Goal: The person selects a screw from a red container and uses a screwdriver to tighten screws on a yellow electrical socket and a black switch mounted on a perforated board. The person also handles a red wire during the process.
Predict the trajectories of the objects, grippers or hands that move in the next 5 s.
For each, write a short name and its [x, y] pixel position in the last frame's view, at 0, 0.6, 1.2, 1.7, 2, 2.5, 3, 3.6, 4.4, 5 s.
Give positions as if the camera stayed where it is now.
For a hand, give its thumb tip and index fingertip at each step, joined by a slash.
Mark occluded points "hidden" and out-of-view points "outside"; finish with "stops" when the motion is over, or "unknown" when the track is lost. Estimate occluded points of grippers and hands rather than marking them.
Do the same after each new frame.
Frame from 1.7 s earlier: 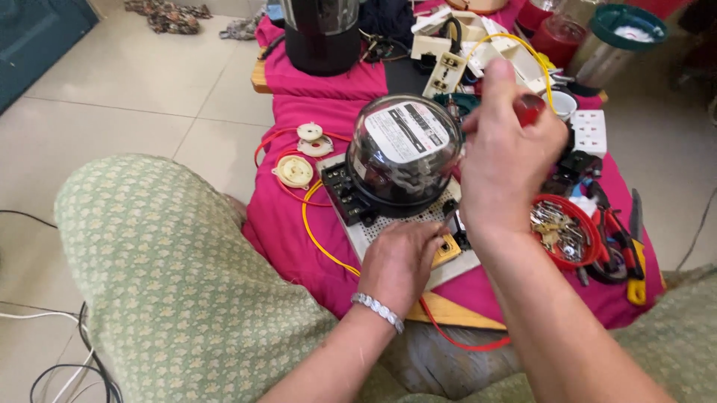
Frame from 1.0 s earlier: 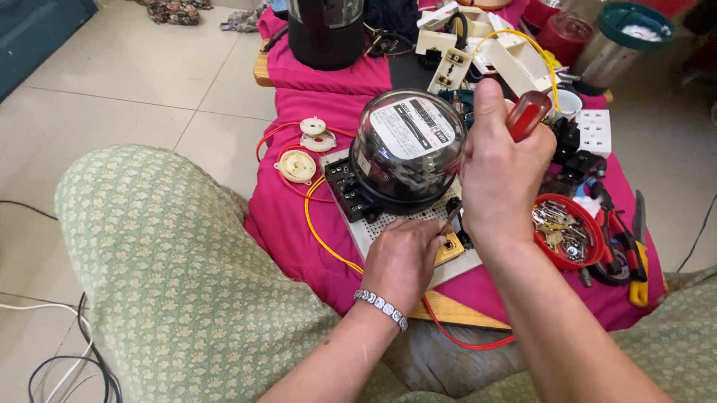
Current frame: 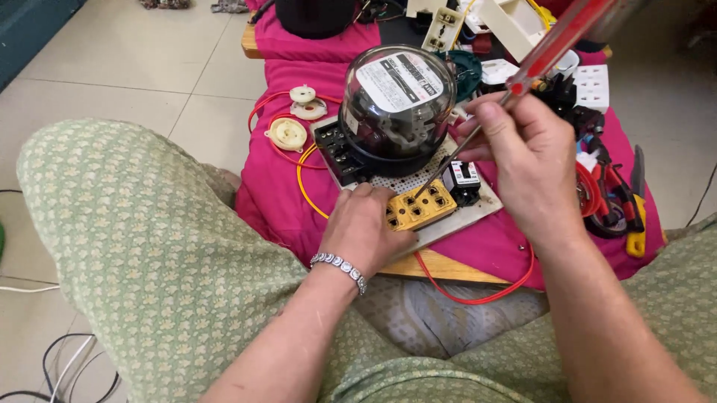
red-handled screwdriver: [519, 85] [477, 107] [452, 115] [486, 70] [479, 52] [469, 57] [468, 73] [449, 89] [439, 123] [425, 116]
left hand: [406, 239]/[388, 197] [396, 237]/[383, 203] [412, 210]/[410, 196] [408, 206]/[413, 195] [413, 200]/[407, 193] [413, 195]/[411, 183] [412, 199]/[413, 183] [413, 196]/[420, 185] [416, 199]/[426, 193] [410, 197]/[422, 188]
right hand: [487, 107]/[470, 108] [450, 129]/[437, 131] [423, 145]/[432, 151] [430, 78]/[407, 30] [432, 36]/[416, 88] [424, 42]/[417, 73] [407, 79]/[413, 95] [420, 119]/[417, 93] [423, 60]/[397, 48] [394, 47]/[378, 24]

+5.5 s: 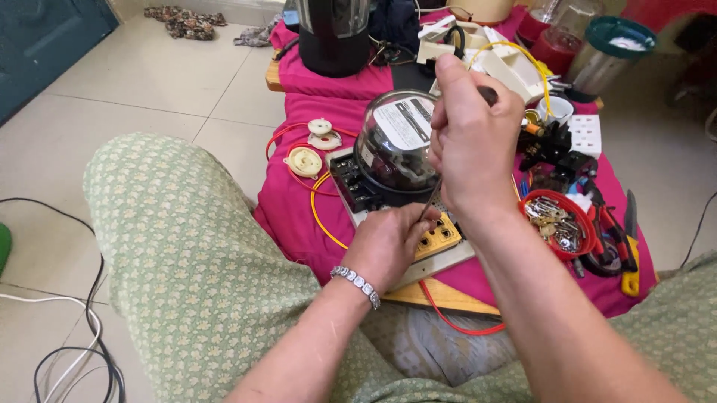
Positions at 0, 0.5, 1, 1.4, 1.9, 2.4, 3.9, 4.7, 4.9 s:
red-handled screwdriver: [436, 190] [540, 158] [547, 226] [547, 233] [548, 233] [542, 170] [472, 204] [514, 247] [513, 251]
perforated board with electric meter and yellow socket: [408, 199] [408, 199] [408, 199] [408, 199] [408, 199] [408, 199] [408, 218] [434, 244] [437, 245]
black switch with white label: [470, 211] [470, 211] [470, 211] [470, 211] [470, 211] [470, 211] [455, 224] [479, 266] [478, 269]
left hand: [424, 228]/[432, 219] [416, 268]/[393, 226] [410, 272]/[400, 227] [432, 265]/[417, 223] [427, 263]/[415, 222] [378, 207]/[377, 209] [348, 168]/[344, 188] [369, 179]/[362, 200] [380, 182]/[371, 205]
right hand: [455, 63]/[447, 114] [586, 41]/[582, 94] [605, 129]/[599, 173] [604, 138]/[596, 181] [606, 141]/[596, 180] [525, 167]/[523, 156] [467, 215]/[477, 216] [493, 257]/[497, 259] [495, 262]/[498, 266]

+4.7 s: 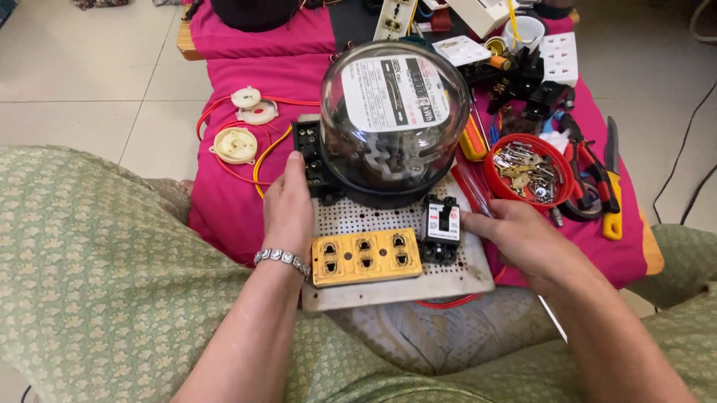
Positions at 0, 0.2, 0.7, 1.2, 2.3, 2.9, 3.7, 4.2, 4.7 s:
red-handled screwdriver: [477, 199] [477, 206] [455, 181] [439, 178] [434, 191] [450, 190] [441, 201] [442, 200] [452, 191]
perforated board with electric meter and yellow socket: [388, 210] [391, 211] [381, 186] [371, 181] [365, 174] stops
black switch with white label: [441, 226] [441, 229] [427, 197] [416, 191] [410, 195] [416, 205] [425, 211] stops
left hand: [299, 148]/[306, 171] [312, 149]/[318, 175] [302, 128]/[311, 158] [297, 128]/[299, 158] [401, 228]/[394, 168] [407, 251]/[403, 168] [417, 254]/[404, 177] stops
right hand: [455, 214]/[462, 215] [457, 219]/[464, 222] [433, 194]/[460, 187] [424, 190]/[448, 184] [422, 178]/[420, 167] [443, 174]/[439, 157] [433, 188]/[434, 177] [435, 187]/[438, 176] [465, 166]/[461, 146]

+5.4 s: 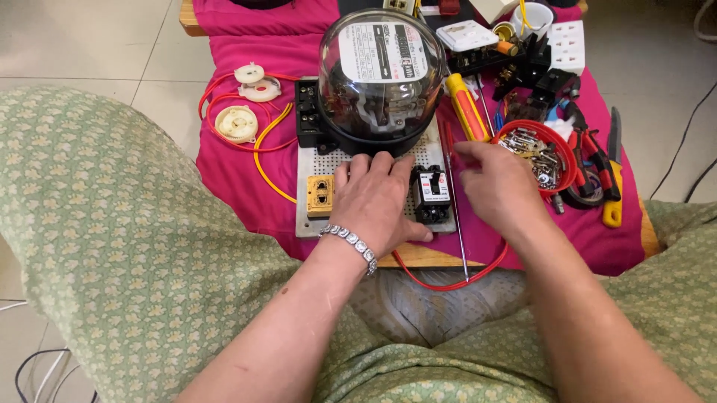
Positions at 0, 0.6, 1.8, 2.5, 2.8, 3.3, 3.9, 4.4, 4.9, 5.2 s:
right hand: [469, 176]/[455, 149] [457, 220]/[444, 162] [432, 237]/[439, 165] [462, 218]/[443, 164] [459, 228]/[445, 165] [450, 237]/[447, 168] [450, 236]/[445, 168] [468, 209]/[457, 169] [554, 169]/[550, 157] [551, 175]/[548, 164]

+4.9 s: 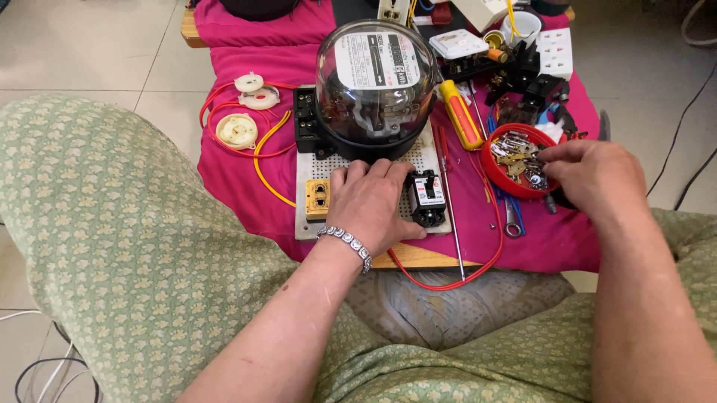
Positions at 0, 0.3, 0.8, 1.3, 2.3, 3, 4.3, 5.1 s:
small metal screw: hidden [535, 164] [497, 182] [444, 210] [435, 210] stops
left hand: [419, 236]/[407, 167] [418, 235]/[407, 169] [420, 232]/[407, 166] [419, 233]/[406, 165] [413, 223]/[405, 159] stops
right hand: [550, 171]/[545, 160] [547, 177]/[544, 167] [509, 179]/[503, 180] [455, 216]/[445, 207] [445, 221]/[441, 212] [439, 217]/[432, 210] [441, 224]/[436, 220] [447, 224]/[437, 216]

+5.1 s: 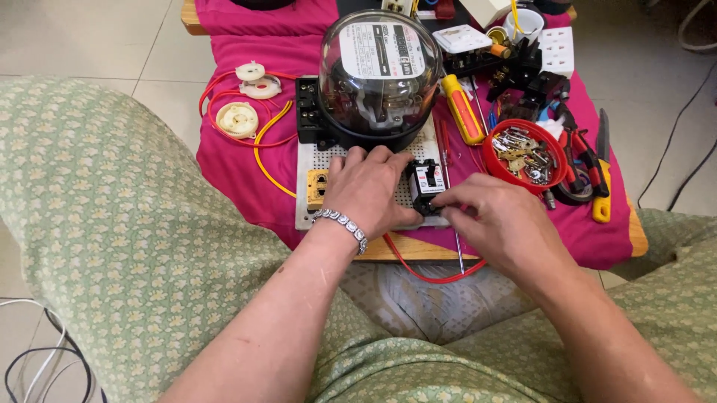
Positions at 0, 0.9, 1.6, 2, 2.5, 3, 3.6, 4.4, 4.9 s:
red-handled screwdriver: [445, 165] [445, 165] [449, 166] [519, 95] [498, 103] [493, 107] [494, 111] [483, 118] [500, 114]
left hand: [411, 217]/[407, 156] [423, 220]/[403, 158] [424, 220]/[408, 157] [422, 221]/[407, 159] [421, 221]/[407, 160] [421, 220]/[407, 159] [421, 220]/[408, 160] [422, 222]/[409, 160] [443, 227]/[422, 141]
right hand: [449, 217]/[439, 209] [492, 196]/[484, 190] [449, 189]/[451, 193] [487, 143]/[494, 139] [468, 148]/[477, 139] [463, 152]/[475, 143] [464, 155]/[475, 146] [457, 163]/[458, 156] [453, 159]/[483, 167]

